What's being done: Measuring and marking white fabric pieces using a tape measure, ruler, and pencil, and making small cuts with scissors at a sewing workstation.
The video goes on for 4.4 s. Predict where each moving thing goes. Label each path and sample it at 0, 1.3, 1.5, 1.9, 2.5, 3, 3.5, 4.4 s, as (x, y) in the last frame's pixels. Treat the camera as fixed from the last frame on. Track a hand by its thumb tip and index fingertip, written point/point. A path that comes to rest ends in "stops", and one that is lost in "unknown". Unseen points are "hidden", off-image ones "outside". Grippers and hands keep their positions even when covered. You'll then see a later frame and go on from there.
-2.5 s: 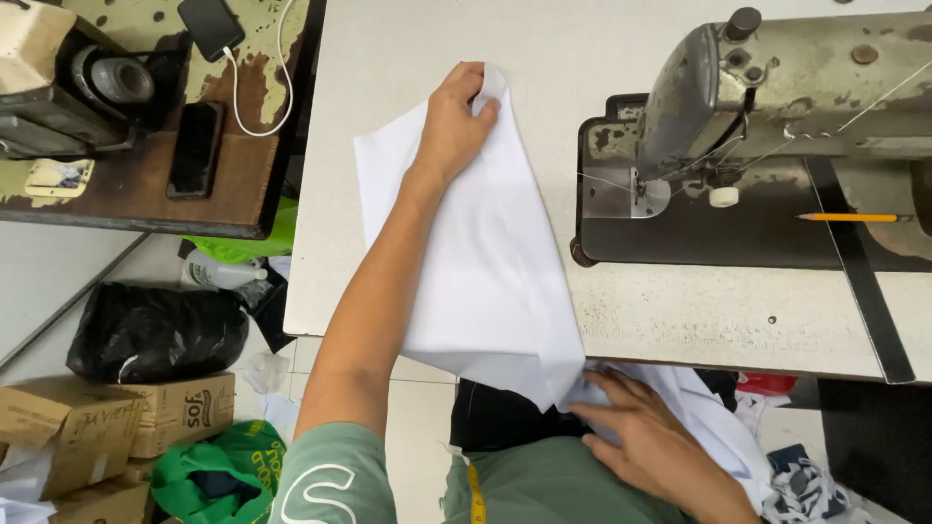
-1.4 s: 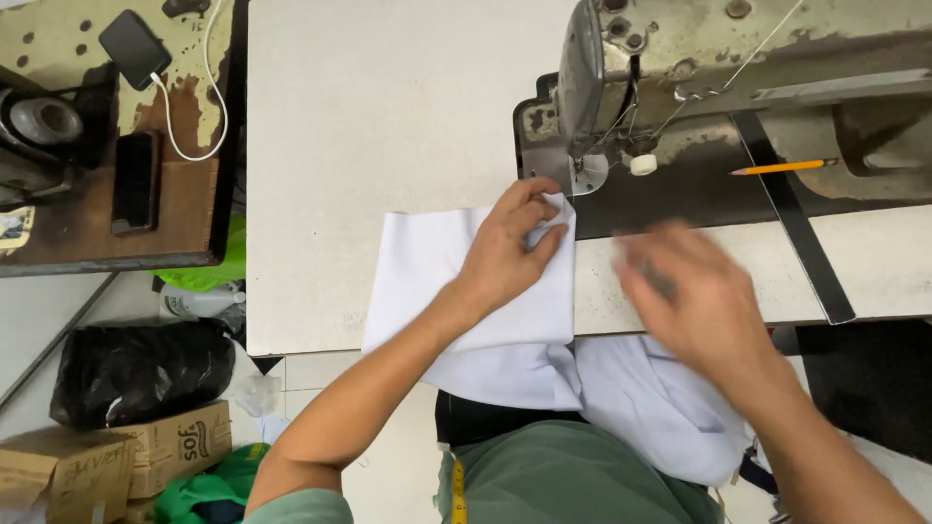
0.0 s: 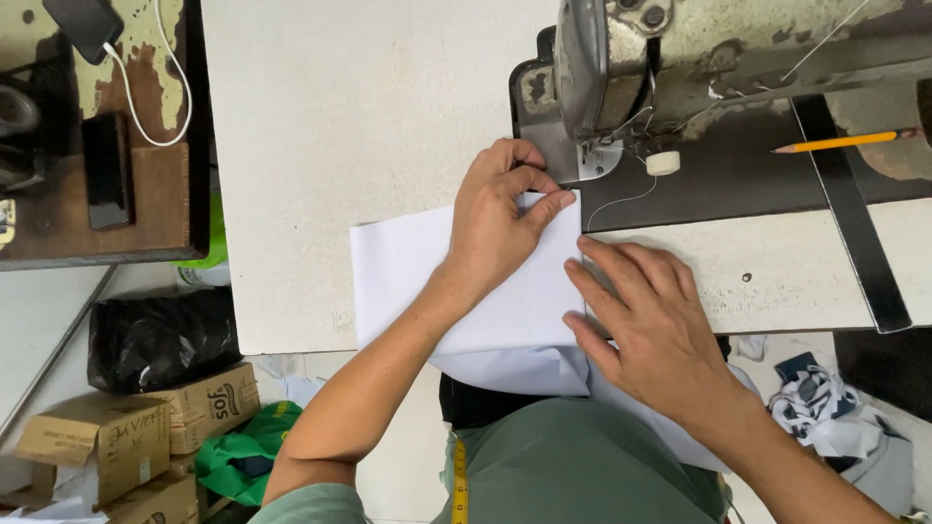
white fabric panel: (473, 298) (478, 307) (477, 308) (472, 305) (475, 280) (476, 279) (477, 272) (484, 306)
left hand: (568, 196)/(555, 193) (577, 200)/(553, 199) (576, 199)/(552, 199) (576, 275)/(580, 235) (584, 227)/(576, 173) (581, 228)/(576, 174) (583, 215)/(575, 162) (564, 324)/(544, 316)
right hand: (569, 314)/(571, 269) (570, 300)/(583, 240) (571, 301)/(582, 242) (566, 302)/(578, 243) (635, 128)/(636, 107) (618, 133)/(657, 104) (635, 197)/(639, 179) (577, 405)/(593, 426)

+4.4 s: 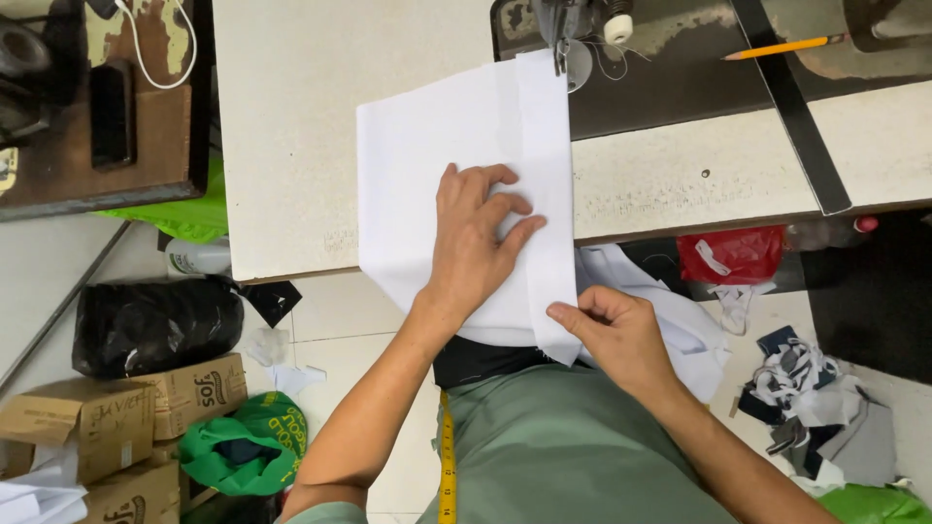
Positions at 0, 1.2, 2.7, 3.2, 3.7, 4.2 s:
white fabric panel: (469, 211) (476, 203) (465, 166) (463, 152) (462, 138) (462, 125)
left hand: (543, 220)/(524, 213) (579, 230)/(581, 202) (559, 188)/(548, 115) (559, 165)/(546, 93) (552, 135)/(541, 68) (552, 112)/(540, 43)
right hand: (558, 308)/(573, 330) (574, 307)/(575, 325) (571, 237)/(562, 200) (572, 216)/(559, 175) (567, 192)/(564, 150) (568, 163)/(562, 124)

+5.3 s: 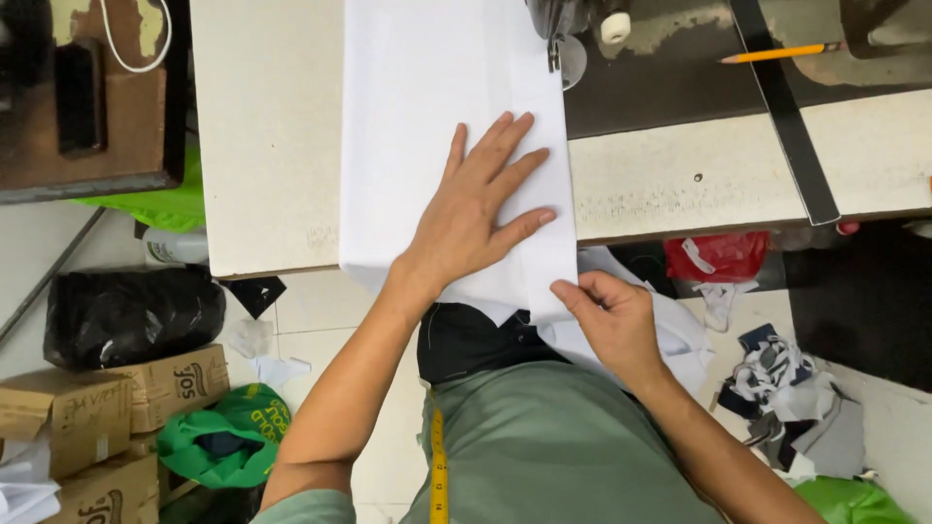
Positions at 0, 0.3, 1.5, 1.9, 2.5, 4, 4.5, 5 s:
white fabric panel: (457, 160) (458, 165) (440, 117) (439, 105) (436, 99) (440, 140) (442, 148) (435, 121)
left hand: (552, 214)/(548, 151) (560, 228)/(556, 159) (551, 208)/(542, 132) (547, 185)/(541, 107) (543, 146)/(538, 69) (541, 210)/(533, 142) (550, 227)/(547, 153) (549, 231)/(546, 149)
right hand: (557, 287)/(576, 313) (569, 288)/(578, 318) (559, 255)/(558, 212) (553, 237)/(557, 187) (545, 204)/(554, 145) (548, 273)/(560, 264) (569, 288)/(565, 297) (565, 267)/(562, 233)

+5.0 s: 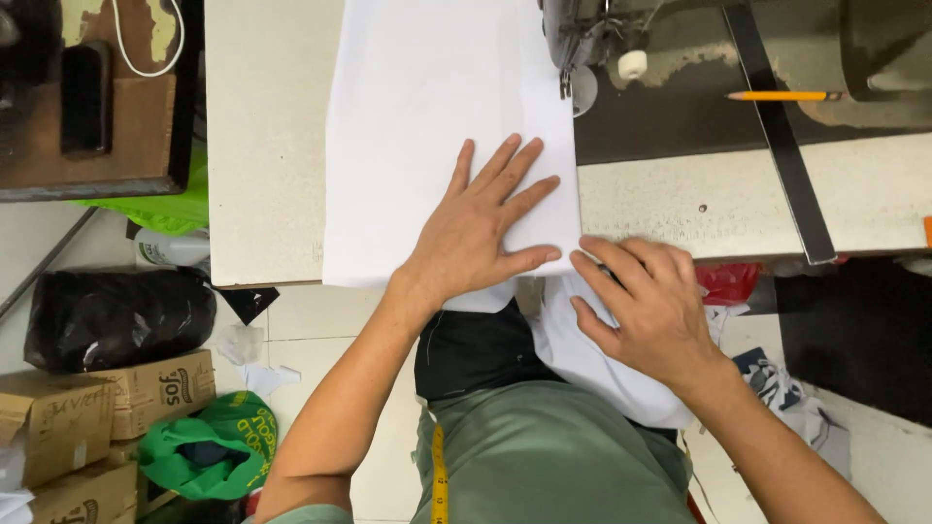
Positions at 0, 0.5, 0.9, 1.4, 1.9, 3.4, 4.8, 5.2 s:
white fabric panel: (451, 143) (449, 126) (447, 114) (448, 105) (450, 111) (452, 125) (451, 98) (456, 98)
left hand: (560, 255)/(559, 175) (556, 235)/(554, 157) (555, 203)/(554, 126) (554, 162)/(549, 88) (555, 127)/(549, 51) (561, 255)/(558, 183) (557, 185)/(553, 114) (556, 160)/(550, 87)
right hand: (575, 292)/(573, 258) (570, 286)/(571, 242) (562, 259)/(570, 211) (561, 221)/(569, 169) (569, 192)/(573, 140) (584, 283)/(589, 256) (569, 236)/(571, 190) (571, 210)/(572, 162)

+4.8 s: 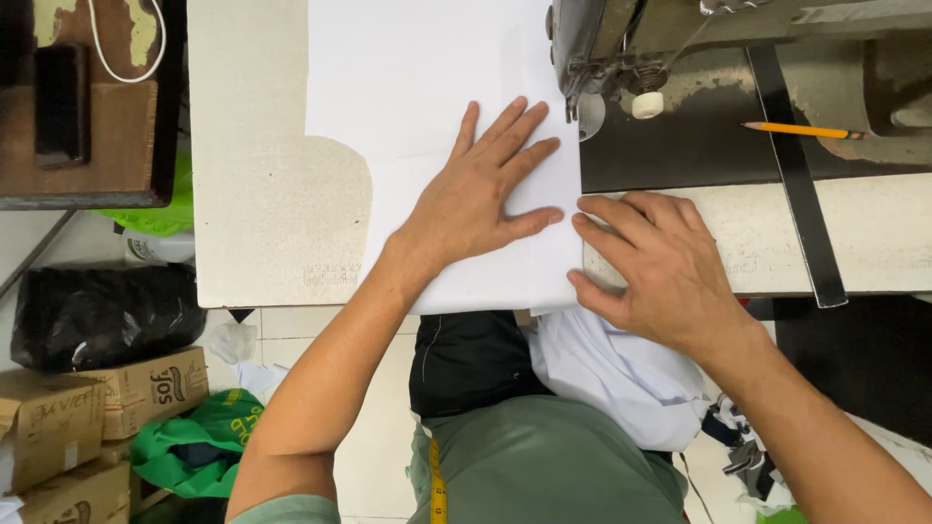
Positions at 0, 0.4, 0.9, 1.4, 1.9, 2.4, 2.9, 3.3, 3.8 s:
white fabric panel: (451, 124) (456, 122) (461, 134) (464, 135) (468, 130) (470, 133) (464, 132) (456, 123) (455, 108)
left hand: (561, 216)/(559, 140) (560, 189)/(556, 111) (554, 256)/(547, 187) (550, 259)/(553, 209) (568, 283)/(557, 280) (563, 282)/(543, 290) (563, 284)/(545, 290) (566, 243)/(562, 168) (563, 220)/(558, 134)
right hand: (573, 271)/(576, 224) (575, 244)/(577, 193) (584, 328)/(591, 294) (590, 302)/(603, 255) (586, 294)/(598, 244) (605, 282)/(615, 244) (588, 280)/(586, 239) (586, 283)/(577, 243) (580, 257)/(579, 213)

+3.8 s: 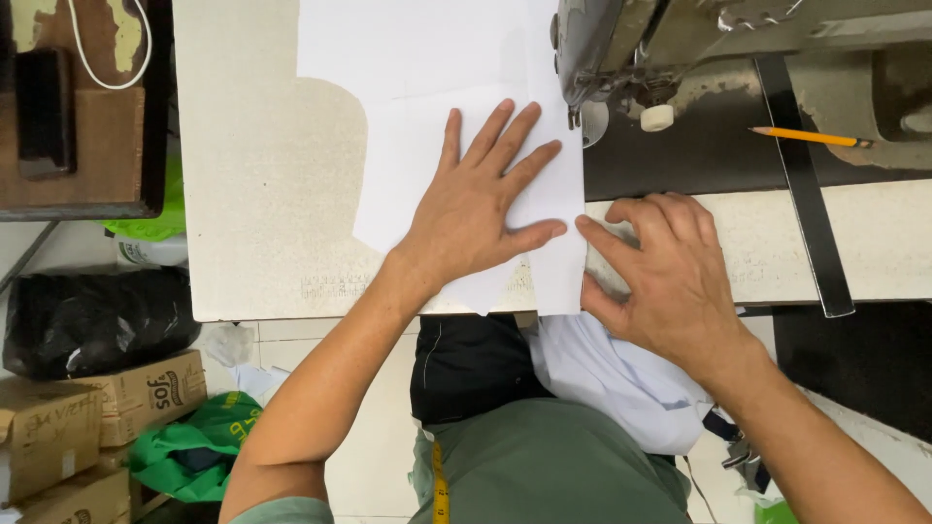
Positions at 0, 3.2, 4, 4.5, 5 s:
white fabric panel: (454, 116) (329, 55) (321, 106) (324, 105) (325, 139)
large metal scissors: hidden hidden (527, 324) (517, 303) (710, 237)
left hand: (566, 230)/(560, 141) (455, 151)/(416, 41) (460, 208)/(422, 103) (462, 214)/(428, 105) (456, 276)/(459, 242)

